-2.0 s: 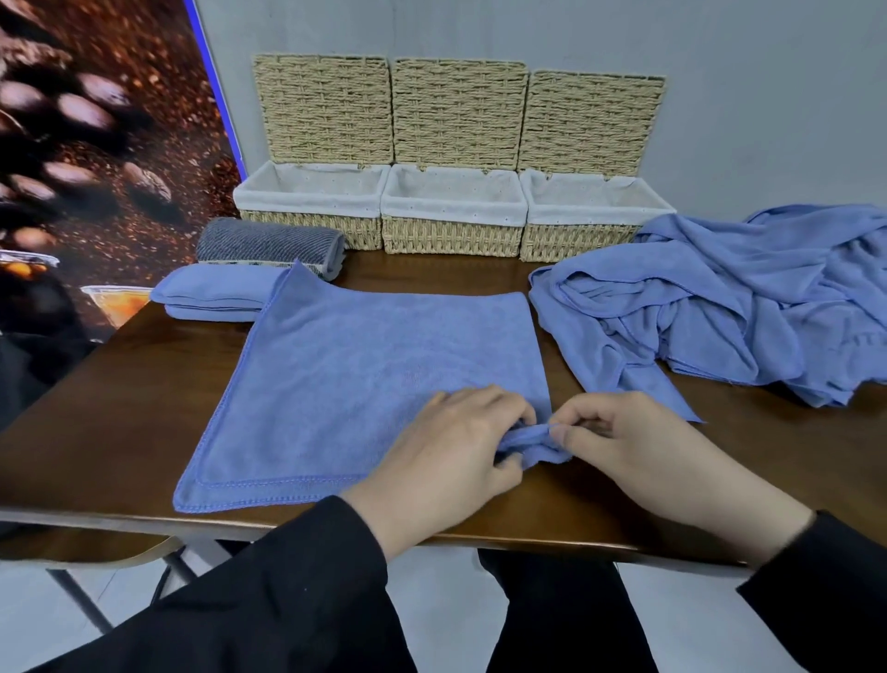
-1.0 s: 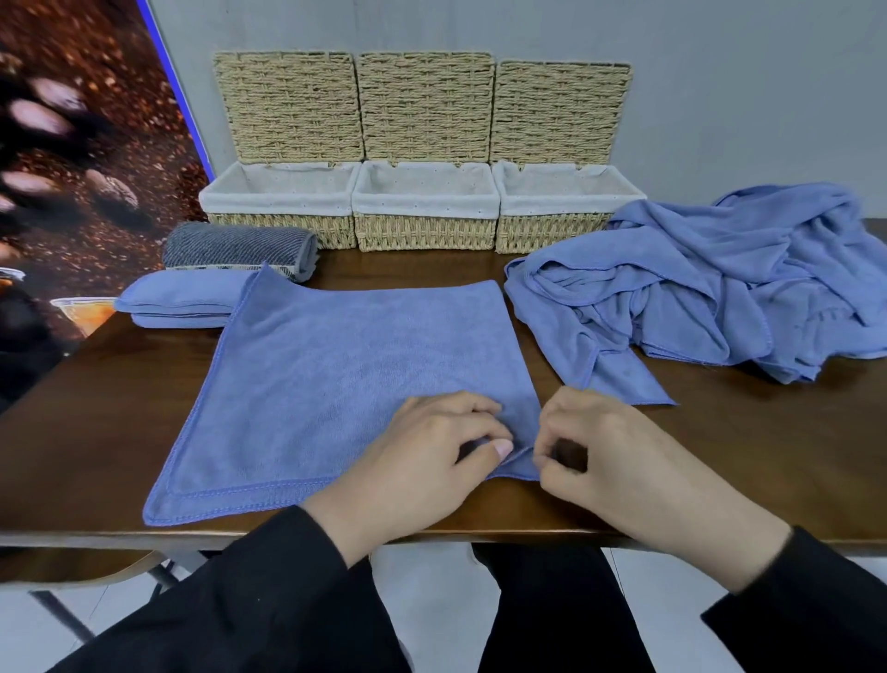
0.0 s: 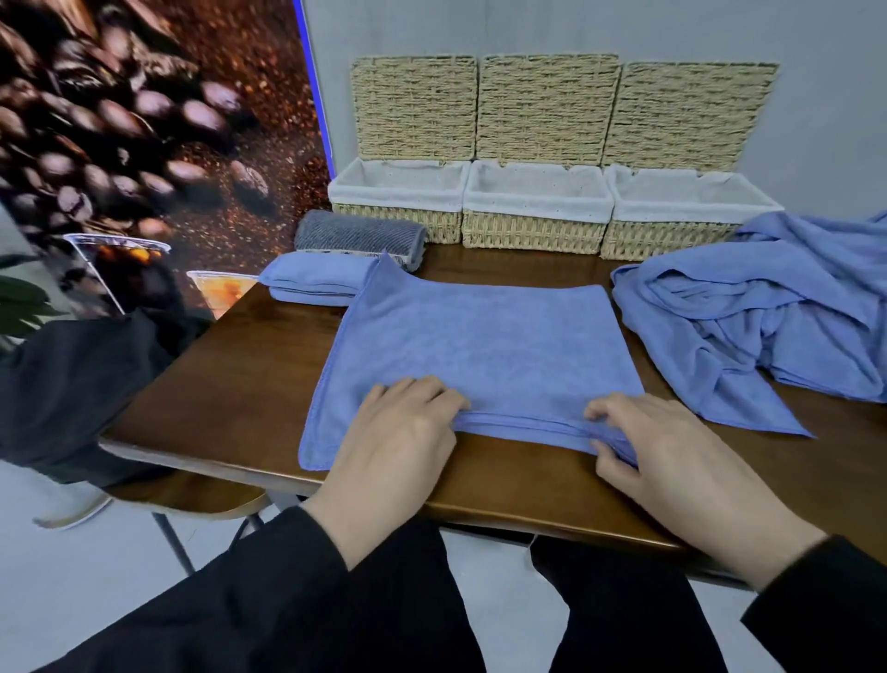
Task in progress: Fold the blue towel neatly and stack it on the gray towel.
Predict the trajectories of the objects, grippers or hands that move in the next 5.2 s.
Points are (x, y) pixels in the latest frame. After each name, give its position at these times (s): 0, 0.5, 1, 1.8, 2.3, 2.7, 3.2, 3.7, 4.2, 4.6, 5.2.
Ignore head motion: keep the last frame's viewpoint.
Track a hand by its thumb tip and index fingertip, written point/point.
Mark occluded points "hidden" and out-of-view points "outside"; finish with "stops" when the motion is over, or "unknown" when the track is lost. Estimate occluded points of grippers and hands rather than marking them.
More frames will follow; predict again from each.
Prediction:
blue towel: (478, 361) (478, 348) (486, 379) (489, 342) (513, 359) (511, 337) (509, 333) (515, 290) (519, 315) (519, 321) (518, 296)
left hand: (434, 428)/(458, 417) (325, 371)/(331, 383) (340, 320)/(345, 342) (471, 355)/(459, 340) (490, 329)/(497, 311) (486, 327)/(492, 306) (488, 331)/(492, 305) (488, 300)/(499, 293) (480, 265)/(476, 260) (514, 307)/(520, 288) (506, 299)/(512, 288)
right hand: (603, 457)/(596, 433) (647, 374)/(631, 382) (633, 302)/(666, 337) (518, 348)/(527, 371) (551, 310)/(547, 287) (551, 347)/(524, 347) (546, 394)/(532, 377) (550, 274)/(561, 308) (554, 270)/(566, 273) (530, 311)/(530, 280) (530, 346)/(520, 308)

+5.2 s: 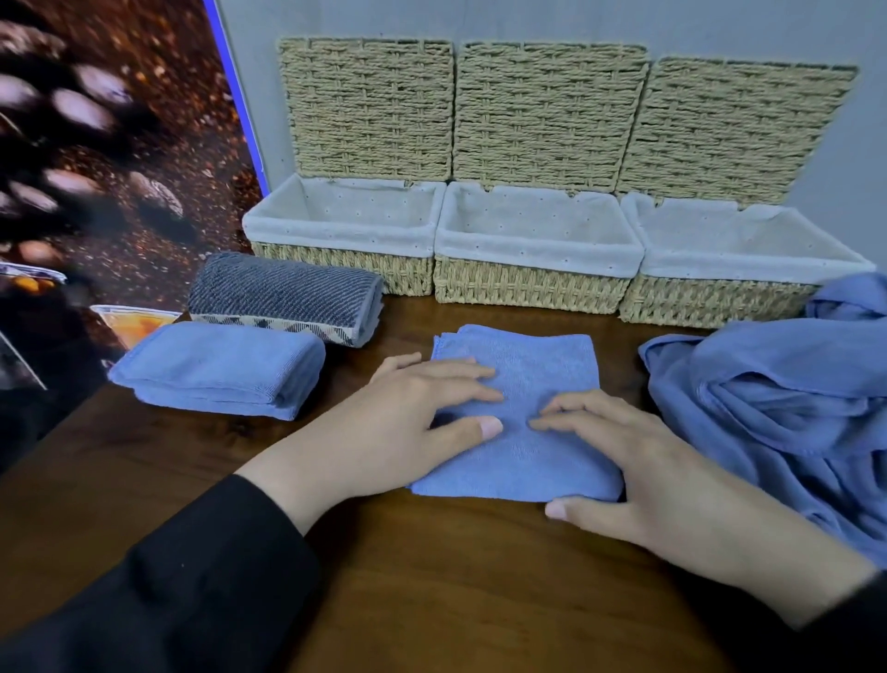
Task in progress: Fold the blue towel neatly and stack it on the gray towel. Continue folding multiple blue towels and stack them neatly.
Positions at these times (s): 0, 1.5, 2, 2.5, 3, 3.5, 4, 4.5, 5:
blue towel: (520, 413) (522, 418) (531, 381) (334, 295) (265, 325) (267, 317) (280, 312) (225, 311) (225, 311)
left hand: (501, 425)/(508, 389) (501, 467)/(506, 367) (487, 374)/(458, 290) (226, 256)/(182, 192) (150, 284)/(162, 269) (168, 279)/(188, 267) (204, 305)/(239, 290) (571, 408)/(573, 346) (722, 407)/(712, 357)
right hand: (541, 508)/(523, 434) (540, 471)/(530, 380) (583, 348)/(584, 335) (356, 302)/(384, 251) (247, 317)/(280, 275) (221, 337)/(264, 277) (237, 360)/(266, 295) (645, 391)/(638, 354) (842, 388)/(828, 384)

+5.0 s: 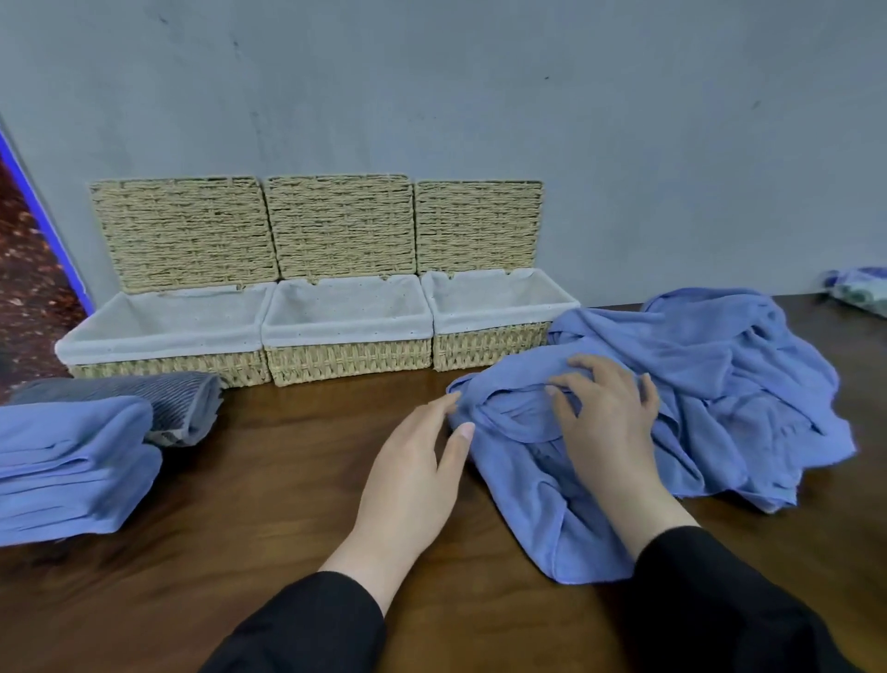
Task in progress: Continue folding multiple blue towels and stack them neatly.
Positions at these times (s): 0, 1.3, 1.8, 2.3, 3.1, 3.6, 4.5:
blue towel with Yoga Fitness logo: (547, 402) (357, 407) (391, 444) (388, 460) (374, 495) (370, 451) (369, 334)
left hand: (465, 423)/(462, 389) (224, 332)/(210, 300) (319, 432)/(323, 442) (320, 417)/(318, 382) (337, 412)/(302, 456) (216, 368)/(239, 399) outside/(33, 173)
right hand: (558, 391)/(553, 390) (363, 343)/(373, 311) (408, 417)/(428, 438) (363, 392)/(390, 424) (320, 420)/(348, 425) (404, 392)/(391, 399) (539, 180)/(518, 152)

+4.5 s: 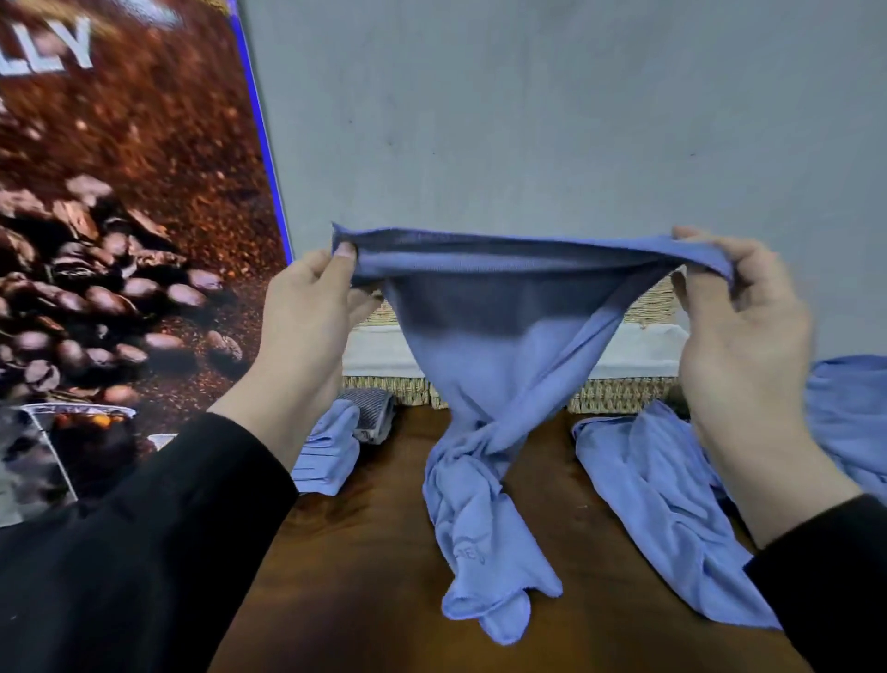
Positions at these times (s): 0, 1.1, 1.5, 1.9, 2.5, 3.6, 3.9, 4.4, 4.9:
blue towel with Yoga Fitness logo: (499, 375) (488, 476) (492, 471) (493, 473) (490, 470) (491, 458) (497, 472) (498, 425) (495, 508)
left hand: (350, 248)/(366, 261) (451, 467)/(454, 454) (452, 449)/(453, 452) (425, 465)/(440, 451) (442, 456)/(442, 454) (339, 431)/(368, 432) (337, 397)/(350, 413) (361, 318)/(371, 336) (329, 550)/(330, 578)
right hand: (696, 265)/(680, 248) (510, 477)/(504, 476) (551, 433)/(543, 411) (524, 479)/(555, 493) (490, 499)/(511, 503) (628, 445)/(604, 439) (649, 409)/(657, 442) (636, 312)/(646, 363) (622, 639)/(615, 638)

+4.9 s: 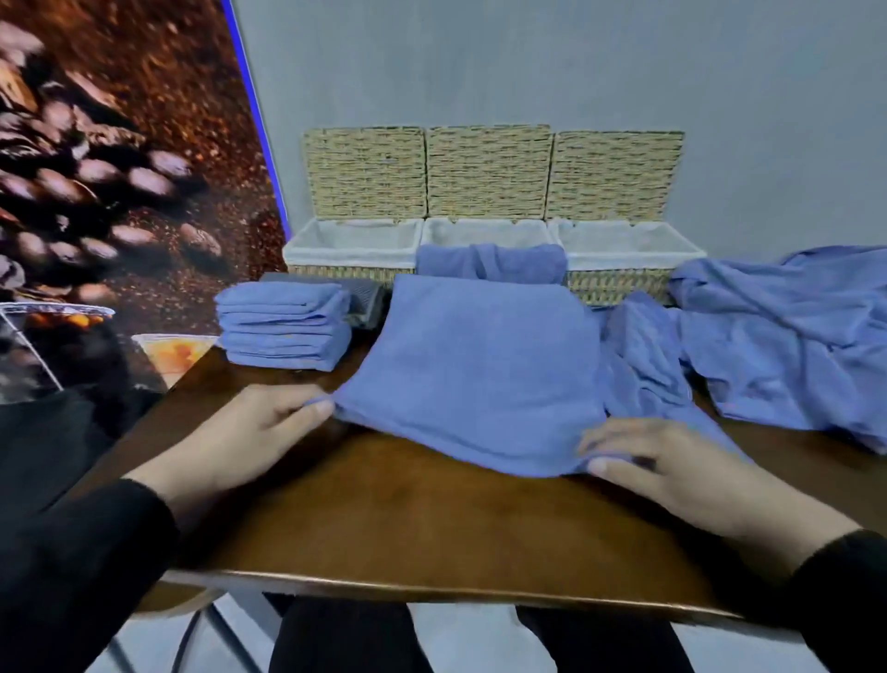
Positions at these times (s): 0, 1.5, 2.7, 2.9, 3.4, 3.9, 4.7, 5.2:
blue towel with Yoga Fitness logo: (485, 368) (500, 396) (471, 406) (467, 398) (477, 397) (472, 399) (479, 420) (475, 423)
left hand: (331, 405)/(332, 431) (427, 300)/(428, 285) (448, 336)/(445, 337) (447, 313)/(444, 324) (415, 298)/(414, 312) (368, 322)/(375, 334) (372, 386)/(388, 397) (356, 363)/(379, 353)
right hand: (592, 461)/(584, 470) (484, 249)/(492, 252) (470, 356)/(467, 336) (476, 338)/(489, 340) (546, 351)/(580, 356) (609, 326)/(609, 343) (566, 408)/(554, 416) (587, 367)/(577, 368)

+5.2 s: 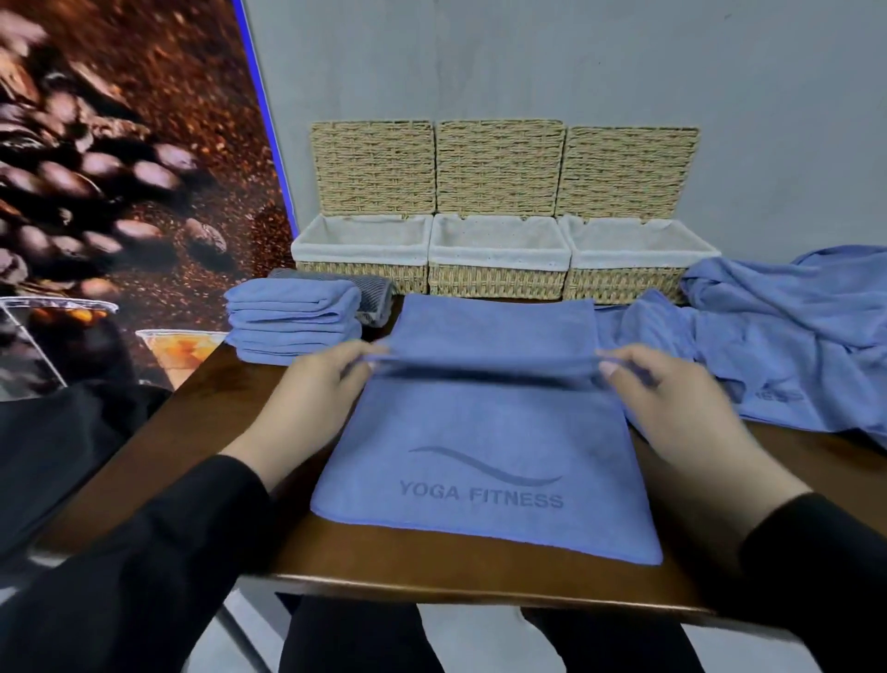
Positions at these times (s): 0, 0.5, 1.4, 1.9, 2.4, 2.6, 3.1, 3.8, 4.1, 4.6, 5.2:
blue towel with Yoga Fitness logo: (492, 423) (491, 416) (488, 416) (448, 398) (433, 393) (417, 367) (515, 320) (491, 458) (494, 451) (484, 432) (481, 410)
left hand: (371, 362)/(394, 352) (367, 456)/(389, 444) (357, 491)/(342, 514) (496, 453)/(492, 461) (408, 351)/(422, 393) (318, 273)/(297, 339) (265, 153)/(314, 195) (476, 409)/(472, 372) (476, 406)/(472, 368) (508, 523)/(500, 513) (366, 477)/(388, 458)
right hand: (606, 367)/(595, 368) (590, 494)/(582, 505) (605, 549)/(600, 524) (506, 467)/(500, 462) (526, 425)/(546, 441) (607, 372)/(611, 387) (782, 133)/(737, 199) (505, 411)/(510, 373) (513, 406)/(509, 373) (522, 567)/(517, 529) (602, 467)/(580, 453)

